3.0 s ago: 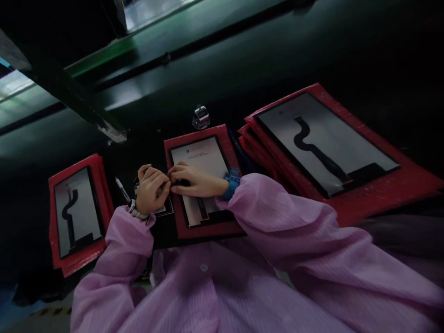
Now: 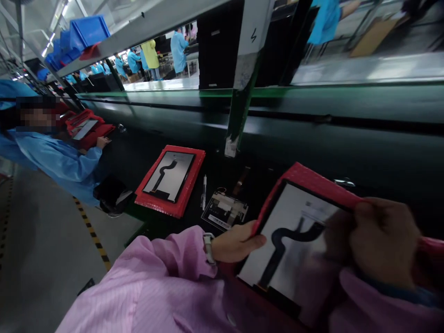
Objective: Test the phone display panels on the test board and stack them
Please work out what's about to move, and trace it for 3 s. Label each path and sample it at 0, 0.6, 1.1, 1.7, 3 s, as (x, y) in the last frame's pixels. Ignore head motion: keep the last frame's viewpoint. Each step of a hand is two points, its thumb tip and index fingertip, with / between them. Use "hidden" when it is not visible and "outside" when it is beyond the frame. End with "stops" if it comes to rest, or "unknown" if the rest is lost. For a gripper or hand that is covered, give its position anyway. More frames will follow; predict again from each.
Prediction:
display panel with black flex cable: (295, 248) (183, 178) (165, 171) (169, 169) (169, 169)
red bubble-wrap sleeve: (298, 242) (186, 176) (167, 173) stops
left hand: (268, 240)/(271, 238) (169, 173)/(170, 169) (153, 166)/(153, 164) (264, 254)/(272, 248) (286, 260)/(294, 263)
right hand: (353, 205)/(350, 206) (296, 201)/(291, 198) (289, 203)/(283, 200) (292, 205)/(284, 202) (330, 192)/(369, 179)

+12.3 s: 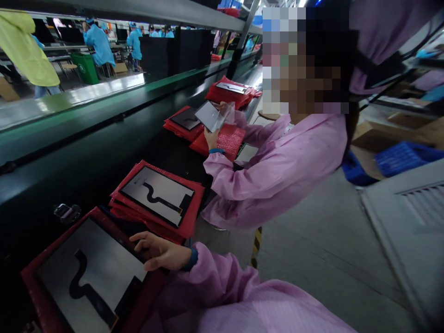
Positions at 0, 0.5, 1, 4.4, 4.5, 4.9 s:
display panel with black flex cable: (89, 276) (98, 282) (105, 290) (92, 283) (93, 284) (98, 289)
red bubble-wrap sleeve: (90, 280) (100, 291) (105, 298) (95, 300) stops
orange test board ribbon cable: hidden hidden outside hidden outside (34, 312)
right hand: (145, 274)/(130, 240) (145, 273)/(134, 242) (146, 291)/(139, 260) (45, 306)/(66, 306) (54, 308)/(64, 310) (60, 330)/(75, 320)

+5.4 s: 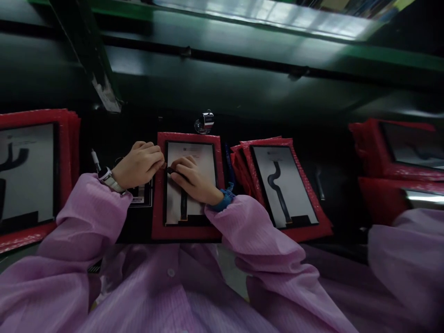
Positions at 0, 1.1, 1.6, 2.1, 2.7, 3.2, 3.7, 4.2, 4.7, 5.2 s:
left hand: (163, 161)/(161, 168) (168, 168)/(165, 174) (170, 168)/(166, 174) (170, 168)/(167, 175) (170, 167)/(166, 174) (171, 169)/(167, 175) (172, 172)/(169, 177) (174, 175)/(171, 178) (168, 165)/(166, 168) (136, 199)/(141, 190)
right hand: (170, 174)/(173, 180) (172, 175)/(175, 183) (172, 175)/(176, 183) (173, 174)/(177, 183) (174, 176)/(177, 183) (174, 175)/(178, 183) (174, 178)/(178, 184) (174, 180)/(178, 185) (171, 180)/(173, 178) (180, 167)/(173, 161)

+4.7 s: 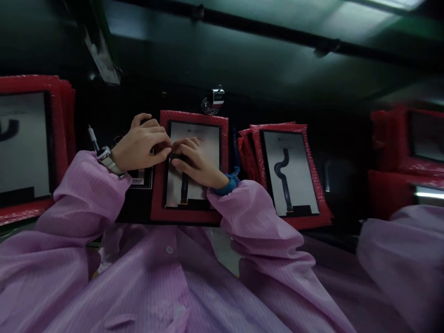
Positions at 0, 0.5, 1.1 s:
left hand: (169, 146)/(167, 149) (134, 180)/(139, 171) (132, 183)/(144, 169)
right hand: (172, 161)/(174, 160) (182, 148)/(175, 141) (188, 141)/(182, 136)

